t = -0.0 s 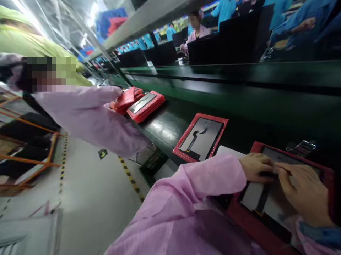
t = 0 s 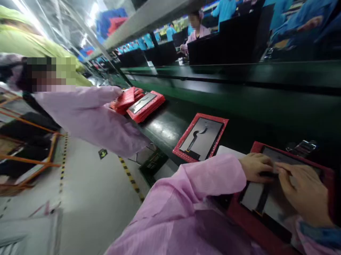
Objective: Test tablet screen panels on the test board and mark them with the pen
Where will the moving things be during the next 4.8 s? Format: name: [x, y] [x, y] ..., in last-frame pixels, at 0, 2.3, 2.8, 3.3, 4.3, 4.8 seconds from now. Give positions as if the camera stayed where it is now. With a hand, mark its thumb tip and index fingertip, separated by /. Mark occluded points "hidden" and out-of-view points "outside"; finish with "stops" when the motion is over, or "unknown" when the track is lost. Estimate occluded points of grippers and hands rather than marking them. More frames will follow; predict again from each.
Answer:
black tablet screen panel: hidden [118, 99] [118, 99] [123, 75] [101, 68] [109, 68]
test board with battery and tape: hidden [124, 125] [124, 125] [125, 127] [130, 118] [161, 125]
left hand: [271, 181]/[273, 172] [130, 145]/[135, 144] [115, 112]/[115, 113] [126, 122]/[131, 121] [127, 122]/[126, 120] [152, 128]/[155, 126]

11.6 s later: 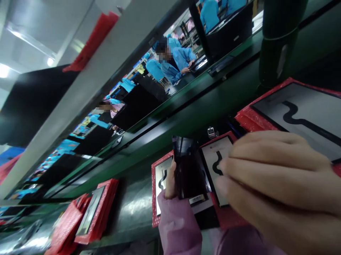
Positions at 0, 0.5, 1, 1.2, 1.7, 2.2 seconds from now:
black tablet screen panel: hidden hidden [192, 180] [193, 177] [188, 176] [189, 172]

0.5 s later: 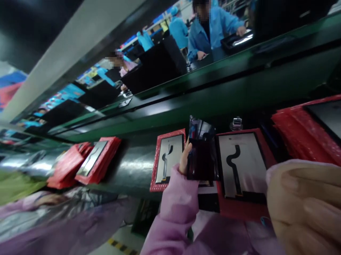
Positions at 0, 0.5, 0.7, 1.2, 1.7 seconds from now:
black tablet screen panel: hidden [207, 165] [208, 163] [205, 160] [207, 157]

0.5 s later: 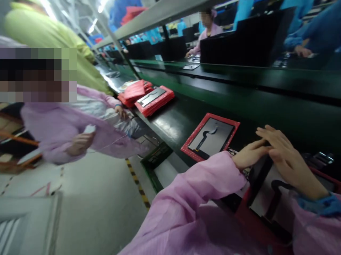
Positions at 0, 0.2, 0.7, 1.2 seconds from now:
black tablet screen panel: [260, 174] [259, 173] [262, 169] [266, 168]
left hand: [270, 148]/[277, 146] [276, 150]/[278, 150] [150, 148]/[154, 146] [178, 169]/[181, 170]
right hand: [268, 153]/[255, 135] [271, 151]/[258, 143] [268, 151]/[263, 145] [271, 153]/[266, 147]

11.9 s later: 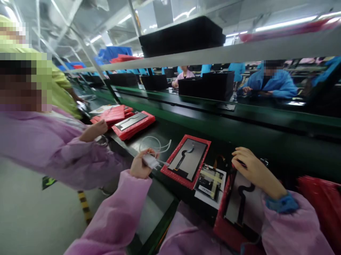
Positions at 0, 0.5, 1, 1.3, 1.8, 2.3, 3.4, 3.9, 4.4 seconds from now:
black tablet screen panel: [230, 186] [236, 185] [236, 186] [238, 187] [240, 184] [240, 181] stops
white charger with cable: [151, 161] [159, 168] [163, 174] [165, 133] outside hidden hidden hidden hidden
left hand: [156, 149]/[154, 148] [159, 155]/[157, 154] [170, 153]/[170, 155] [173, 133]/[174, 130] outside [257, 30]/[249, 36] [254, 28]/[249, 26] outside/[234, 12] [232, 163]/[235, 156]
right hand: [238, 161]/[238, 165] [238, 161]/[240, 167] [237, 161]/[237, 164] [239, 160]/[237, 165] [237, 161]/[235, 164] [235, 163]/[232, 163] [235, 163]/[234, 164] [235, 163]/[236, 166] [237, 162]/[236, 150]

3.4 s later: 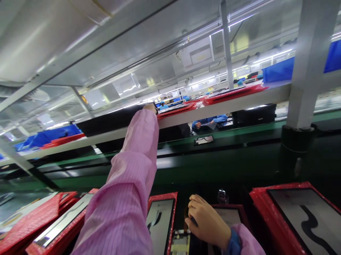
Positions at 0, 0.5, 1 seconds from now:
left hand: [163, 105]/[160, 104] [141, 100]/[142, 104] [177, 230]/[181, 215]
right hand: [186, 220]/[188, 222] [187, 220]/[189, 223] [187, 219]/[183, 204]

